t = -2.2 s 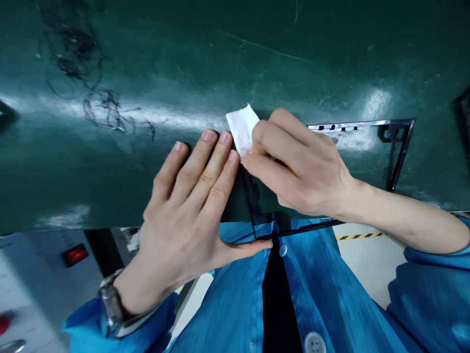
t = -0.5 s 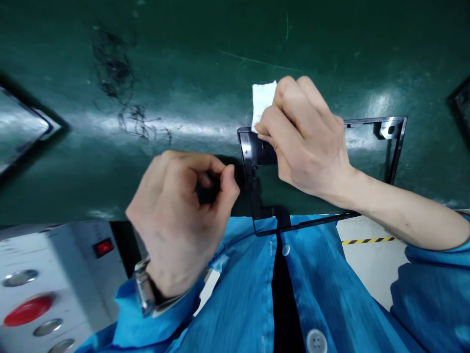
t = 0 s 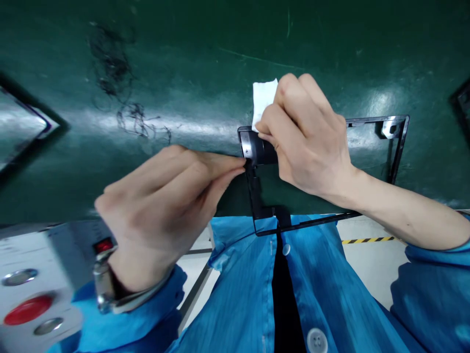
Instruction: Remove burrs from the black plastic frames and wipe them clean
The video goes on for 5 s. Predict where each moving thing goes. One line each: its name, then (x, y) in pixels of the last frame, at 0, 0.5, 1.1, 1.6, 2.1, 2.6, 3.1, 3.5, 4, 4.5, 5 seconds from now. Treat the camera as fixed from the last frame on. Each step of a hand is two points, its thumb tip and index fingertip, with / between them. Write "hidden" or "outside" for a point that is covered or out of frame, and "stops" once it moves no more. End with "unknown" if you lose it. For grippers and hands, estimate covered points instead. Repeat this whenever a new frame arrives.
black rectangular plastic frame: (322, 173) (322, 171) (321, 174) (321, 178) (322, 183) (310, 190) (317, 185) (316, 175) stops
small white wiping cloth: (264, 101) (262, 101) (264, 99) (258, 111) (291, 83) (332, 128) (320, 142) (265, 135) hidden hidden hidden
left hand: (225, 173)/(242, 169) (245, 178)/(247, 167) (175, 163)/(185, 160) (252, 205)/(242, 156) (284, 234)/(281, 195) (283, 234)/(282, 200) (284, 235)/(282, 199) (281, 233)/(278, 192) (282, 230)/(252, 173) stops
right hand: (278, 106)/(267, 124) (275, 109)/(260, 123) (276, 109)/(266, 126) (273, 132)/(260, 139) (297, 71)/(293, 48) (344, 139)/(350, 100) (330, 142)/(297, 121) (280, 125)/(271, 146) (258, 119)/(261, 153) (254, 115)/(256, 150) (255, 120)/(253, 150)

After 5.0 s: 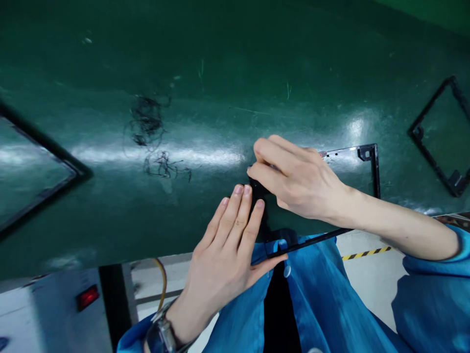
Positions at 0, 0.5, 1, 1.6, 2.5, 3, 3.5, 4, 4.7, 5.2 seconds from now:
black rectangular plastic frame: (316, 198) (315, 196) (312, 187) (312, 188) (310, 187) (310, 186) (311, 185) (312, 187) (314, 188) (311, 183)
small white wiping cloth: hidden (260, 182) (259, 196) (258, 213) (268, 208) (269, 210) (268, 212) (279, 236) (310, 226) (277, 210)
left hand: (286, 251)/(261, 201) (278, 252)/(245, 167) (275, 248)/(252, 166) (274, 241)/(254, 166) (273, 240)/(251, 164) (273, 239)/(252, 165) (272, 241)/(251, 163) (274, 243)/(252, 165) (275, 248)/(253, 167) (271, 256)/(251, 168)
right hand: (266, 160)/(259, 179) (258, 161)/(253, 176) (266, 196)/(261, 205) (266, 199)/(264, 209) (265, 195)/(263, 205) (268, 196)/(265, 208) (268, 196)/(265, 211) (285, 219)/(279, 234) (311, 221)/(304, 229) (273, 205)/(266, 224)

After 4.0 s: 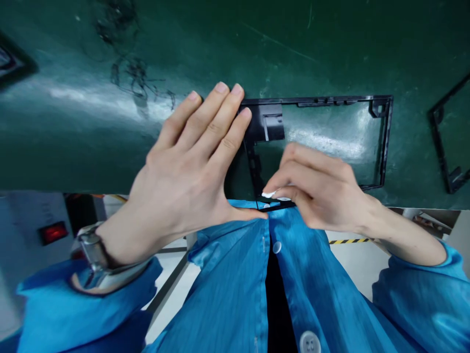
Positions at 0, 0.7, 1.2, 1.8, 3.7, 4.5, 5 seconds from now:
black rectangular plastic frame: (317, 149) (319, 150) (315, 147) (316, 147) hidden (397, 142) (362, 141)
small white wiping cloth: (272, 195) (308, 190) (274, 169) (258, 182) hidden outside (467, 146)
left hand: (265, 207)/(253, 109) (264, 212)/(254, 110) (259, 219)/(252, 110) (257, 215)/(257, 109) outside (149, 16)/outside (191, 69)/(202, 50)
right hand: (282, 178)/(273, 194) (309, 185)/(301, 192) (271, 161)/(260, 184) (274, 179)/(268, 201) unknown

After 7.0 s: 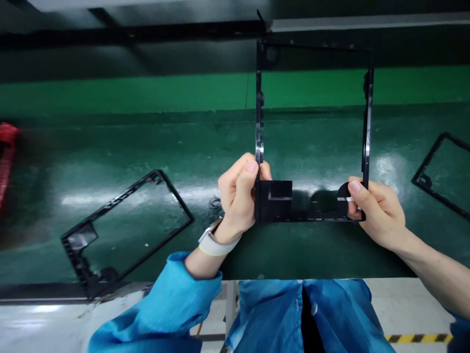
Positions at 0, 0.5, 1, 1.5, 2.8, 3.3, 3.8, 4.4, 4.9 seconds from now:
black rectangular plastic frame: (313, 135) (308, 148) (304, 155) (307, 152) (375, 96) (351, 111) (352, 108) (332, 130) (324, 133)
small white wiping cloth: (352, 200) (345, 201) (346, 200) (347, 200) (362, 197) (352, 195) (347, 198) (342, 205) (349, 200)
left hand: (254, 156)/(261, 184) (252, 164)/(259, 191) (253, 165)/(258, 192) (254, 164)/(258, 192) (273, 176)/(282, 171) (270, 180)/(278, 173) (266, 180)/(275, 176) (278, 170)/(277, 171) (249, 157)/(249, 159)
right hand: (352, 182)/(353, 217) (349, 182)/(354, 220) (345, 180)/(354, 216) (345, 180)/(351, 216) (372, 184)/(360, 213) (357, 182)/(351, 215) (350, 183)/(347, 217) (344, 187)/(348, 220) (354, 180)/(352, 218)

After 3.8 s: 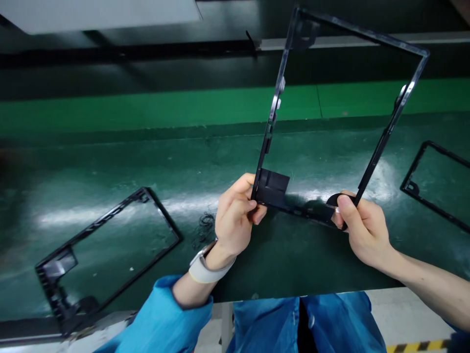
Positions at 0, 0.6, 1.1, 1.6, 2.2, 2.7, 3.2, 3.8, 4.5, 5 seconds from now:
black rectangular plastic frame: (336, 124) (319, 144) (313, 146) (308, 147) (297, 166) (297, 167) (299, 163) (291, 170) (273, 189) (271, 194)
small white wiping cloth: (338, 210) (334, 216) (340, 211) (337, 213) (337, 224) (337, 225) (337, 229) (346, 225) (323, 233) (322, 235)
left hand: (256, 194)/(266, 190) (269, 184)/(268, 185) (237, 175)/(239, 175) (229, 170)/(239, 179) (228, 182)/(249, 192) (224, 185)/(247, 196) (222, 191)/(243, 199) (214, 204)/(239, 208) (177, 160)/(204, 149) (181, 139)/(198, 162)
right hand: (340, 195)/(340, 228) (334, 199)/(341, 232) (343, 193)/(345, 229) (339, 196)/(343, 231) (337, 206)/(346, 241) (337, 209)/(347, 243) (337, 214)/(348, 243) (327, 215)/(337, 235) (320, 222)/(338, 239) (316, 225)/(340, 240)

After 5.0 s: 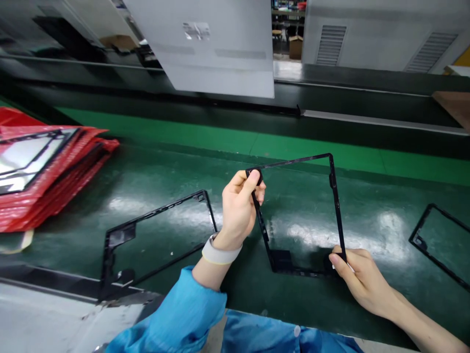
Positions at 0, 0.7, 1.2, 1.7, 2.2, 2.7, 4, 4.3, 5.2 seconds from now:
black rectangular plastic frame: (300, 218) (299, 214) (297, 218) (303, 209) (299, 213) (297, 220) (294, 213) (296, 205) (291, 185)
small white wiping cloth: (334, 267) (335, 261) (332, 267) (335, 261) (334, 264) (326, 273) hidden hidden (314, 250)
left hand: (261, 170)/(254, 184) (256, 173)/(253, 181) (254, 175)/(252, 177) (249, 173)/(245, 176) (272, 182)/(266, 183) (286, 186)/(272, 169) (268, 185)/(265, 186) (234, 209)/(227, 210) unknown
right hand: (330, 255)/(349, 276) (332, 251)/(348, 272) (332, 257)/(348, 277) (333, 251)/(348, 273) (333, 254)/(347, 275) (326, 262)/(340, 286) (329, 255)/(338, 274) (330, 253)/(338, 273) (288, 237)/(312, 244)

